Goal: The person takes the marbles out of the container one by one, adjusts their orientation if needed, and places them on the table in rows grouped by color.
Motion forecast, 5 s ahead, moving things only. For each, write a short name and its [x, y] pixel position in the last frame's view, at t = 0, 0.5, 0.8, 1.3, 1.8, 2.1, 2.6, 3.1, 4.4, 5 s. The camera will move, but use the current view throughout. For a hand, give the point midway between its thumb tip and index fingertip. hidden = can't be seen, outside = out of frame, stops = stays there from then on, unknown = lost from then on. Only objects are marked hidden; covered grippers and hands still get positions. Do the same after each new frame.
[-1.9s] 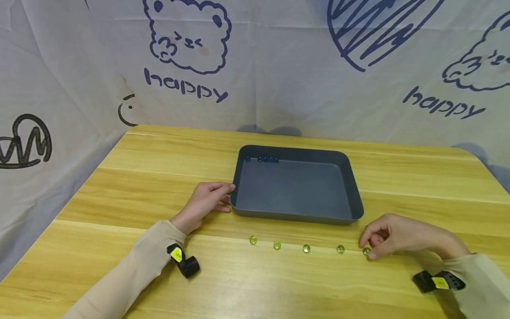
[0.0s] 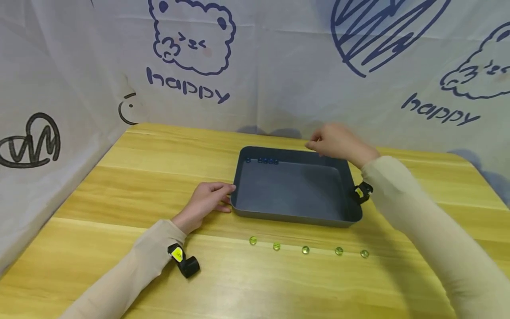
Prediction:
blue glass marble: [276, 161] [276, 161] [276, 161] [277, 161] [278, 160] [279, 160] [287, 148] [293, 146] [265, 206] [245, 252]
right hand: [304, 150] [280, 156] [274, 158] [272, 160] [272, 162] [276, 159] [284, 151] [286, 150] [262, 207] [243, 249]

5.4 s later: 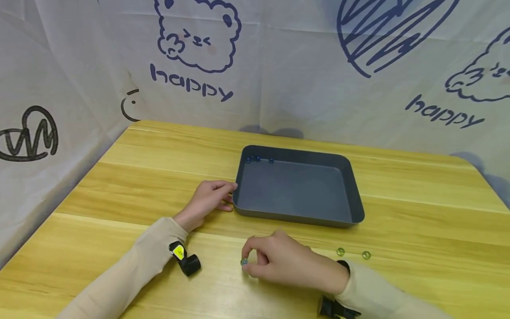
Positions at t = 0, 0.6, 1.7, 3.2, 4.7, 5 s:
blue glass marble: [245, 262] [248, 275] stops
right hand: [242, 260] [246, 272] [247, 271] [249, 273] [252, 240] [271, 187]

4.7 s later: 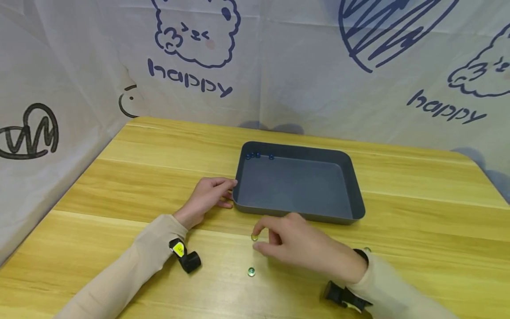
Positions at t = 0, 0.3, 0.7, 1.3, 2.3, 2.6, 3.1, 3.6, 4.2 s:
blue glass marble: [271, 157] [271, 157] [271, 157] [271, 157] [270, 158] [270, 152] [277, 147] [284, 158] [292, 175]
right hand: [252, 238] [271, 185] [283, 145] [275, 149] [270, 158] [272, 154] [275, 149] [281, 159] [289, 176]

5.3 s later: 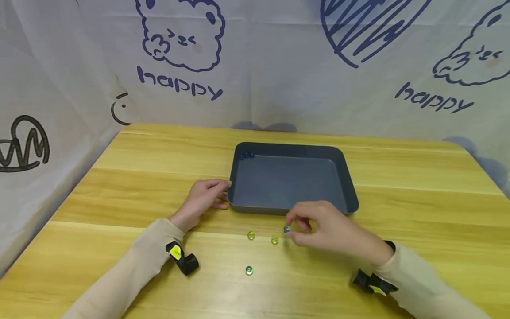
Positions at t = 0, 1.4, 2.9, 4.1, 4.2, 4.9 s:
blue glass marble: [287, 229] [277, 275] stops
right hand: [284, 230] [272, 273] stops

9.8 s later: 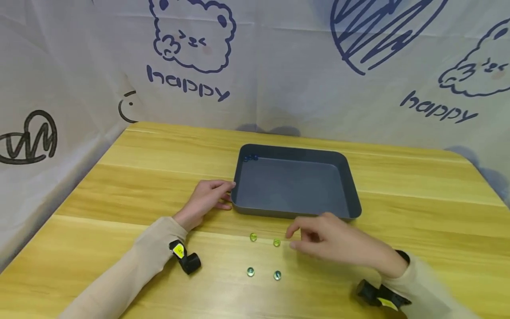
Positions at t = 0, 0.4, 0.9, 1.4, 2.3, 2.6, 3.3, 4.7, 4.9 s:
blue glass marble: [256, 158] [256, 158] [256, 158] [256, 158] hidden hidden [245, 176] [292, 218] [295, 230]
right hand: [282, 238] [279, 173] [262, 149] [255, 152] [251, 158] [251, 165] [243, 177] [290, 217] [293, 229]

